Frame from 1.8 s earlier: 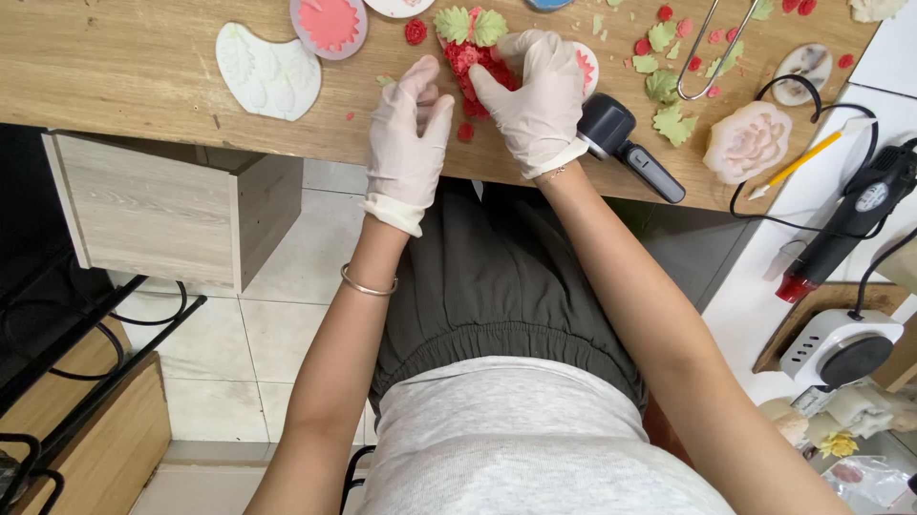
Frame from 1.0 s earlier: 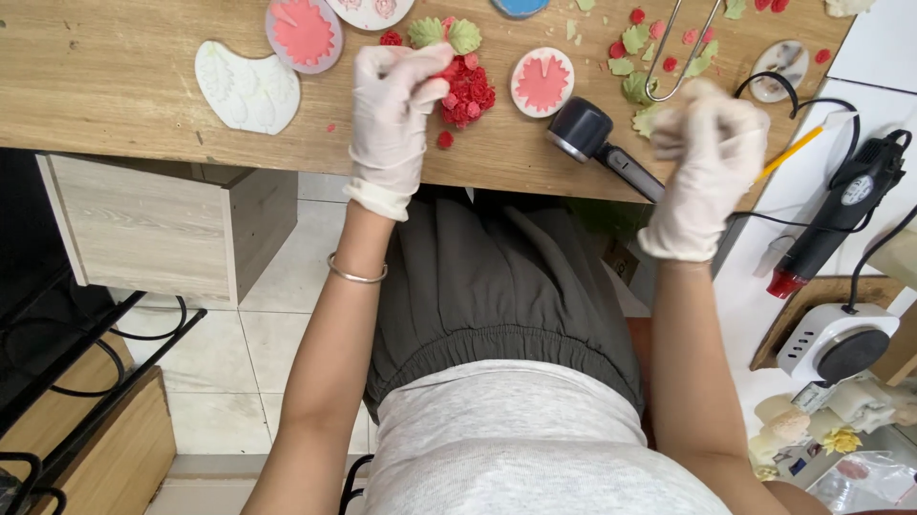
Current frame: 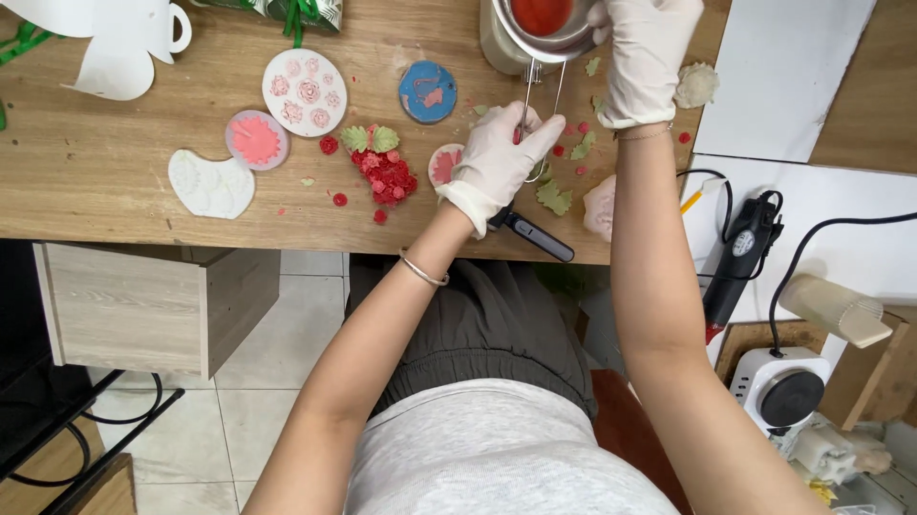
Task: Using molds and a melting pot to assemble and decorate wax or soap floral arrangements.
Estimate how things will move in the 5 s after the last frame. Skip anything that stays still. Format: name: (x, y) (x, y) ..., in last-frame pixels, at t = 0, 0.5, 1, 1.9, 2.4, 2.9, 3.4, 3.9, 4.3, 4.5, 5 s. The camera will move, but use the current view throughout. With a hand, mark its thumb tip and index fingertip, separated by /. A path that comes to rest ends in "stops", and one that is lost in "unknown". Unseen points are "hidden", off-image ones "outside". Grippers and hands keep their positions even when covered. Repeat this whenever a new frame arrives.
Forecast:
long gold spoon: hidden (606, 8) (608, 16) (484, 61) (484, 66) (508, 84) (503, 93) (515, 80) (646, 30) hidden hidden
steel melting pot with wire handle: (547, 17) (542, 18) (544, 11) (510, 13) (510, 13) (510, 13) (510, 13) (510, 13) (510, 13) (510, 13) hidden
large red wax flower: (517, 134) (510, 139) (511, 134) (384, 84) (388, 89) (399, 76) (405, 95) (394, 86) (346, 97) (317, 140) hidden
left hand: (563, 125)/(534, 139) (550, 131)/(520, 147) (552, 124)/(520, 140) (363, 91)/(374, 46) (354, 89)/(386, 50) (362, 79)/(392, 24) (368, 95)/(407, 47) (367, 104)/(408, 49) (321, 120)/(356, 69) (295, 145)/(315, 117) (359, 177)/(341, 137)
right hand: outside outside outside/(649, 5) (575, 25)/(532, 44) (579, 30)/(535, 55) (614, 61)/(564, 83) (604, 80)/(564, 96) (618, 77)/(581, 89) (717, 39)/(672, 64) (710, 5)/(674, 33) (639, 5)/(617, 27)

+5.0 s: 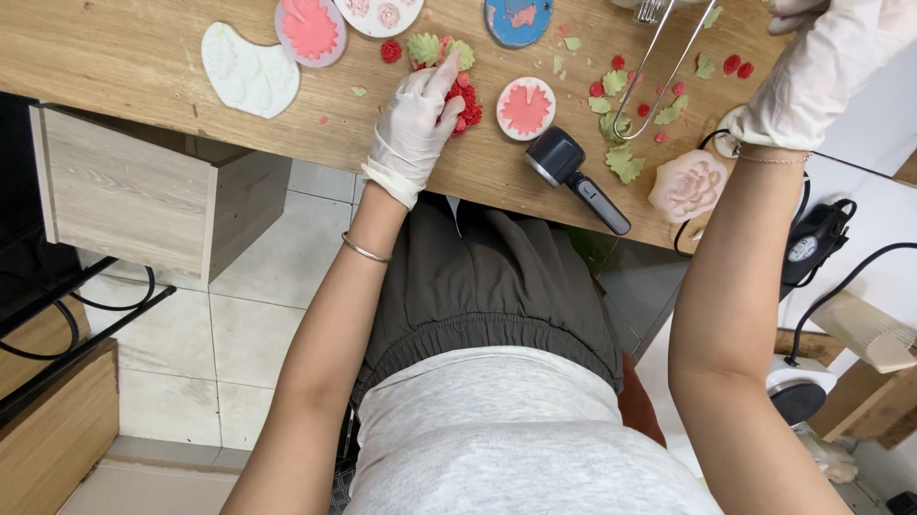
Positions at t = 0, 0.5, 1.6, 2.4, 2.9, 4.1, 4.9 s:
left hand: (460, 102)/(457, 49) (458, 107)/(459, 55) (461, 100)/(436, 42) (460, 99)/(419, 32) (462, 98)/(422, 31) (457, 120)/(437, 116) (382, 85)/(401, 75)
right hand: outside outside (863, 2)/(822, 1) (862, 3)/(824, 3) outside outside/(817, 8) outside

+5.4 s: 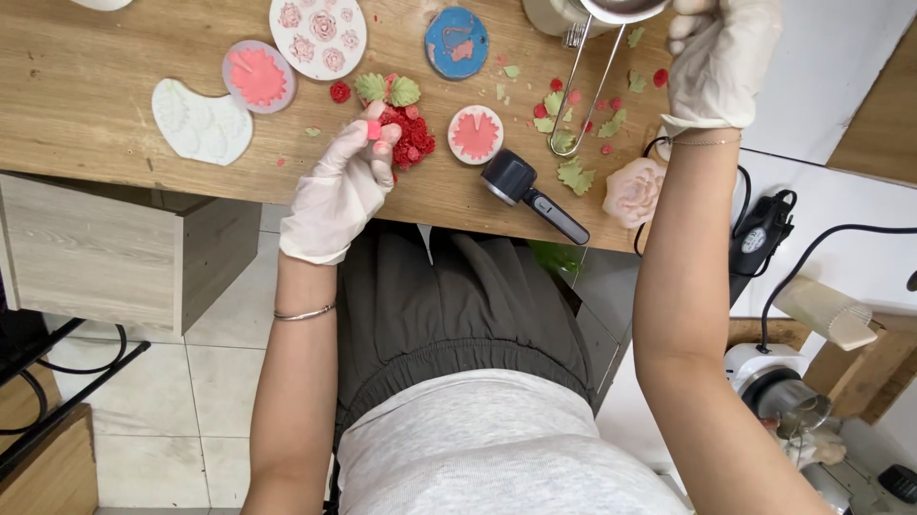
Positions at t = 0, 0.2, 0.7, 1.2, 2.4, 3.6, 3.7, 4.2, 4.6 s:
long gold spoon: hidden (714, 2) (587, 70) (570, 85) hidden hidden hidden hidden hidden
small pink wax flower: (374, 130) (393, 110) (460, 67) (461, 62) (392, 143) hidden hidden hidden hidden
left hand: (356, 132)/(373, 109) (374, 112)/(409, 76) (435, 95)/(460, 62) (433, 93)/(459, 66) (389, 153)/(368, 137) (388, 153)/(361, 134) stops
right hand: outside outside/(731, 5) (693, 57)/(636, 69) (648, 71)/(612, 86) (799, 50)/(751, 58) (812, 50)/(756, 60) stops

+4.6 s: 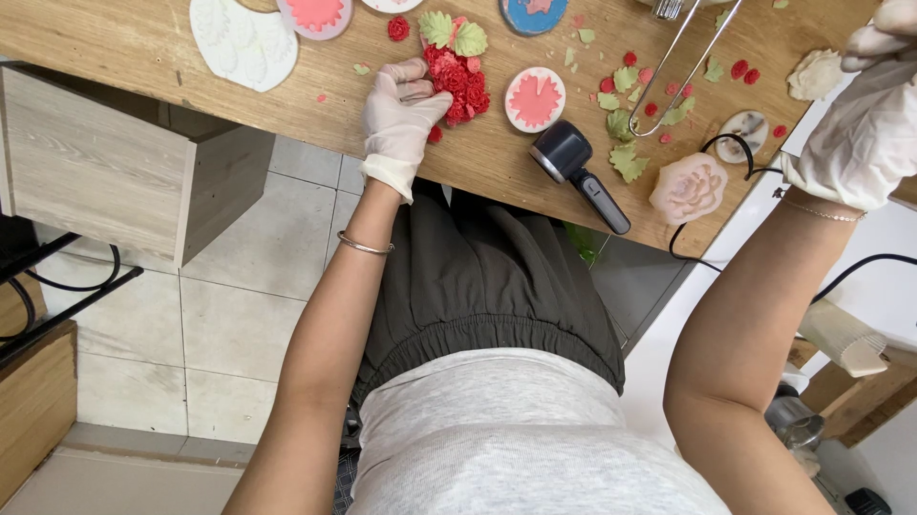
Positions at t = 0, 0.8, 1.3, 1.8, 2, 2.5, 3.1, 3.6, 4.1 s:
long gold spoon: hidden hidden hidden hidden hidden outside (744, 120) (624, 188) (614, 183)
small pink wax flower: hidden hidden hidden (448, 92) (448, 93) (509, 112) stops
left hand: (450, 99)/(421, 68) (449, 97)/(423, 73) (447, 94)/(422, 75) (445, 90)/(421, 72) (447, 92)/(422, 71) (410, 83)/(405, 78) (495, 84)/(488, 52) (565, 117)/(559, 100) (562, 118)/(555, 103)
right hand: outside/(872, 56) outside/(867, 71) outside/(866, 70) outside/(877, 48) outside/(868, 48) outside (840, 177)/(797, 173) (674, 213)/(640, 194) (659, 206)/(630, 189)

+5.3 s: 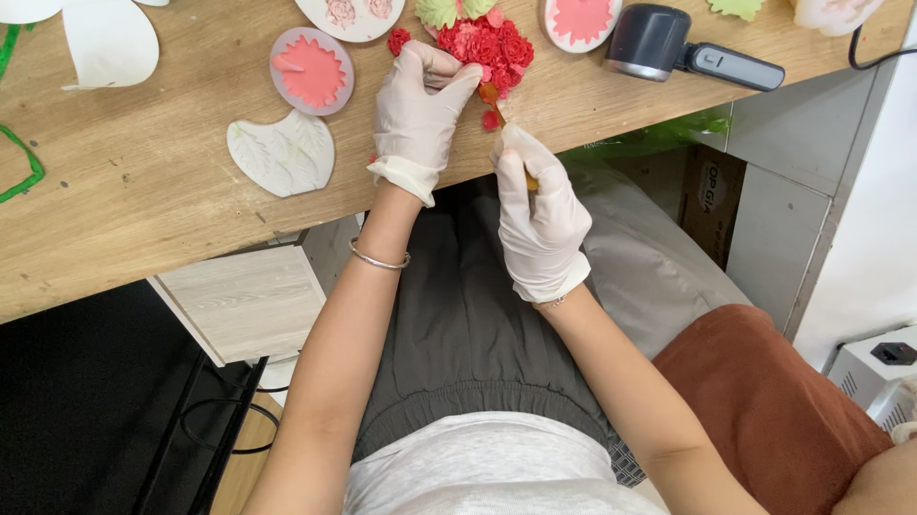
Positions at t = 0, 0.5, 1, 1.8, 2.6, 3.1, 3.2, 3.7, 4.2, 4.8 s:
long gold spoon: (507, 133) (524, 176) (670, 155) outside outside hidden hidden hidden hidden hidden
small pink wax flower: hidden hidden hidden hidden hidden (548, 141) (548, 141) (524, 143) (506, 100) (505, 88)
left hand: (479, 70)/(449, 75) (481, 72)/(448, 75) (480, 71)/(446, 72) (518, 68)/(480, 67) (519, 76)/(515, 81) (526, 147)/(528, 135) (534, 149)/(529, 137) (536, 139)/(526, 134) (529, 102)/(496, 83) (521, 85)/(491, 72)
right hand: (509, 154)/(518, 137) (536, 212)/(539, 187) (739, 215)/(700, 178) outside outside outside outside outside outside outside

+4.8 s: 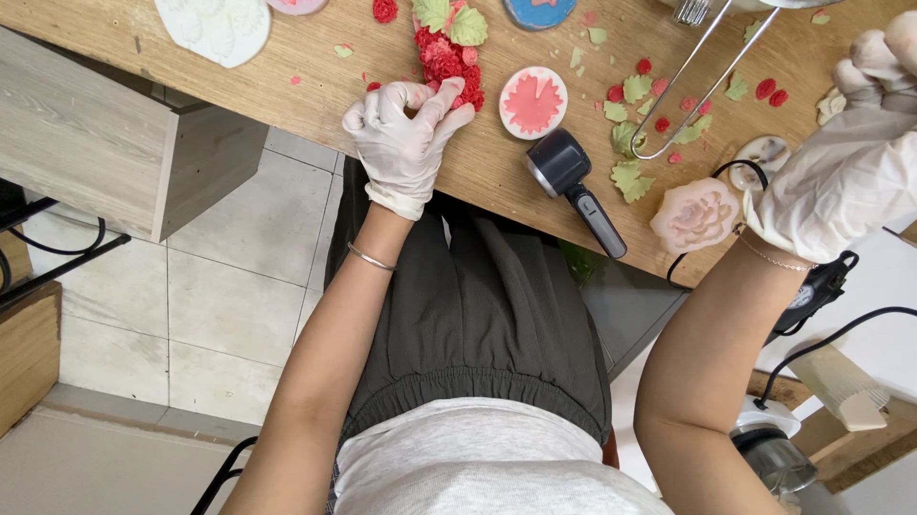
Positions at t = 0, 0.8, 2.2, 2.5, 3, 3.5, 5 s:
long gold spoon: hidden outside (782, 147) (781, 142) (786, 101) hidden hidden
small pink wax flower: (457, 103) (453, 82) (606, 81) (604, 86) (571, 75) (456, 108) (462, 97)
left hand: (470, 111)/(455, 80) (428, 75)/(462, 69) (568, 77)/(652, 45) (566, 78)/(632, 84) (534, 77)/(597, 63) (472, 118)/(454, 86) (474, 104)/(458, 85)
right hand: outside/(890, 61) outside outside/(871, 204) outside/(876, 203) outside/(904, 167) outside/(916, 67) outside/(880, 70)

